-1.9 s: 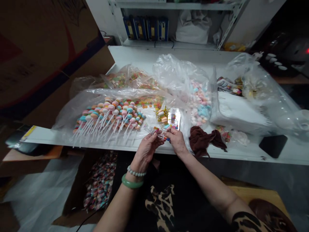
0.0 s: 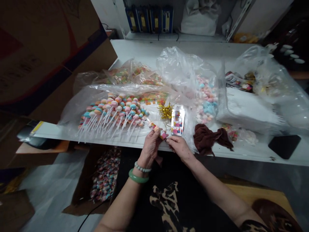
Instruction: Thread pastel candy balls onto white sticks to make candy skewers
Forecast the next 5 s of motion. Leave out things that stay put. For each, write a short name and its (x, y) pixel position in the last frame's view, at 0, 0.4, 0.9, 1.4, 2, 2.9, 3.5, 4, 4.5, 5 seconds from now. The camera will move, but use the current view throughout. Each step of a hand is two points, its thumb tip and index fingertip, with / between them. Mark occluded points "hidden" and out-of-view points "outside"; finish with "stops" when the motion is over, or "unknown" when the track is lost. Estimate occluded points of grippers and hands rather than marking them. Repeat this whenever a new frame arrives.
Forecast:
pastel candy skewer: (158, 131) (158, 130) (153, 131) (150, 133) (162, 125) (156, 129) (160, 131) (164, 183) (147, 157) (149, 160)
clear printed candy wrapper: (156, 130) (157, 130) (152, 130) (149, 133) (163, 125) (156, 127) (161, 130) (165, 185) (147, 159) (149, 160)
gold twist tie: hidden hidden hidden hidden hidden (156, 136) (155, 138) (155, 165) (151, 140) hidden
left hand: (161, 129)/(162, 130) (164, 132)/(162, 133) (160, 131)/(163, 136) (163, 139)/(164, 136) (157, 139)/(156, 143) (157, 136)/(155, 142) (158, 138)/(156, 144) (155, 166)/(149, 166) (143, 142)/(155, 151) (144, 160)/(146, 153)
right hand: (167, 140)/(168, 144) (168, 139)/(166, 138) (163, 146)/(161, 144) (160, 139)/(159, 146) unknown

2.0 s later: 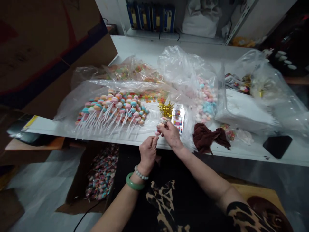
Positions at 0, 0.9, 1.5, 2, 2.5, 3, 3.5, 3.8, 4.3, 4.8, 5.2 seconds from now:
pastel candy skewer: (163, 123) (156, 127) (161, 129) (164, 180) (147, 155) (149, 158) hidden hidden hidden hidden hidden
clear printed candy wrapper: (163, 122) (156, 125) (161, 127) (165, 182) (147, 156) (149, 158) hidden hidden hidden hidden hidden
gold twist tie: hidden (157, 133) (155, 136) (155, 163) (151, 138) hidden hidden hidden hidden hidden hidden
clear printed candy wrapper: hidden hidden hidden hidden hidden hidden (178, 120) (188, 114) (158, 127) (152, 128) (155, 136)
left hand: (158, 137)/(156, 140) (157, 134)/(156, 140) (159, 135)/(156, 142) (156, 163)/(149, 163) (144, 139)/(155, 148) (144, 157)/(146, 150) (142, 156)/(144, 152) (168, 140)/(168, 141) (160, 128)/(161, 131) (156, 131)/(157, 134) (152, 128)/(153, 130)

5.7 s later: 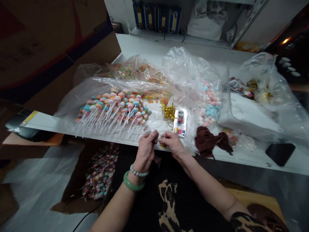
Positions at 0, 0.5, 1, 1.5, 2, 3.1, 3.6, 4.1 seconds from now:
clear printed candy wrapper: (159, 139) (153, 141) (151, 136) (121, 126) (123, 123) (141, 128) (137, 131) (144, 133)
pastel candy skewer: hidden hidden hidden (134, 104) (151, 109) (160, 138) (155, 140) (151, 136)
right hand: (159, 140)/(163, 142) (157, 142)/(160, 147) (157, 136)/(161, 140) (134, 105)/(138, 112) (157, 125)/(158, 124) (182, 151)/(178, 153) (174, 151)/(173, 154) (167, 148)/(166, 151)

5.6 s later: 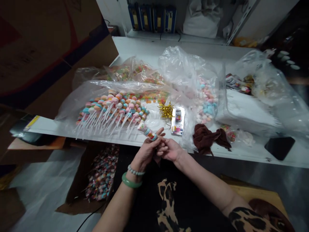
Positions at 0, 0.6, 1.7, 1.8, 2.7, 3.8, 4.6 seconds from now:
clear printed candy wrapper: (147, 131) (152, 122) (160, 123) (156, 124) (164, 171) (147, 154) hidden
pastel candy skewer: (148, 133) (152, 123) (160, 124) (156, 125) (163, 170) (147, 154) hidden
gold twist tie: hidden (166, 118) (153, 133) (154, 134) (154, 156) hidden hidden
left hand: (161, 138)/(162, 133) (151, 134)/(151, 139) (157, 133)/(154, 140) unknown
right hand: (157, 137)/(159, 143) (164, 121)/(164, 126) (160, 138)/(153, 132) (159, 136)/(156, 128) (157, 159)/(159, 164) (155, 147)/(158, 149) (193, 120)/(191, 119)

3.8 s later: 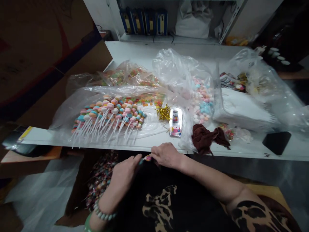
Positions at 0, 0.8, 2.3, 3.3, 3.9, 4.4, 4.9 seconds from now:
clear printed candy wrapper: hidden (183, 120) (143, 138) (143, 138) (120, 134) (105, 132) (124, 131)
pastel candy skewer: hidden hidden hidden hidden (130, 117) (139, 122) (149, 127)
left hand: (135, 164)/(137, 159) (171, 147)/(172, 148) (133, 128)/(136, 129) (143, 132)/(143, 136) (120, 133)/(120, 134) (102, 132)/(99, 134) (121, 127)/(119, 123)
right hand: (154, 151)/(157, 154) (190, 121)/(189, 121) (148, 135)/(152, 139) (147, 138)/(151, 140) (131, 123)/(135, 131) unknown

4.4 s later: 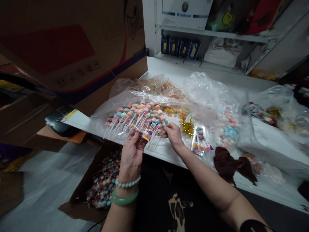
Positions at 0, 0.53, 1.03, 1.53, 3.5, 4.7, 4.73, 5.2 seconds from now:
clear printed candy wrapper: (141, 132) (159, 135) (164, 141) (161, 144) (162, 135) (169, 152) (168, 151) (163, 146)
pastel candy skewer: (173, 130) (181, 137) (182, 129) (179, 137) (180, 130) (180, 139) (181, 140) (177, 153)
left hand: (140, 131)/(137, 132) (157, 131)/(156, 127) (163, 136)/(162, 132) (160, 139)/(160, 138) (165, 136)/(162, 134) (170, 141)/(169, 141) stops

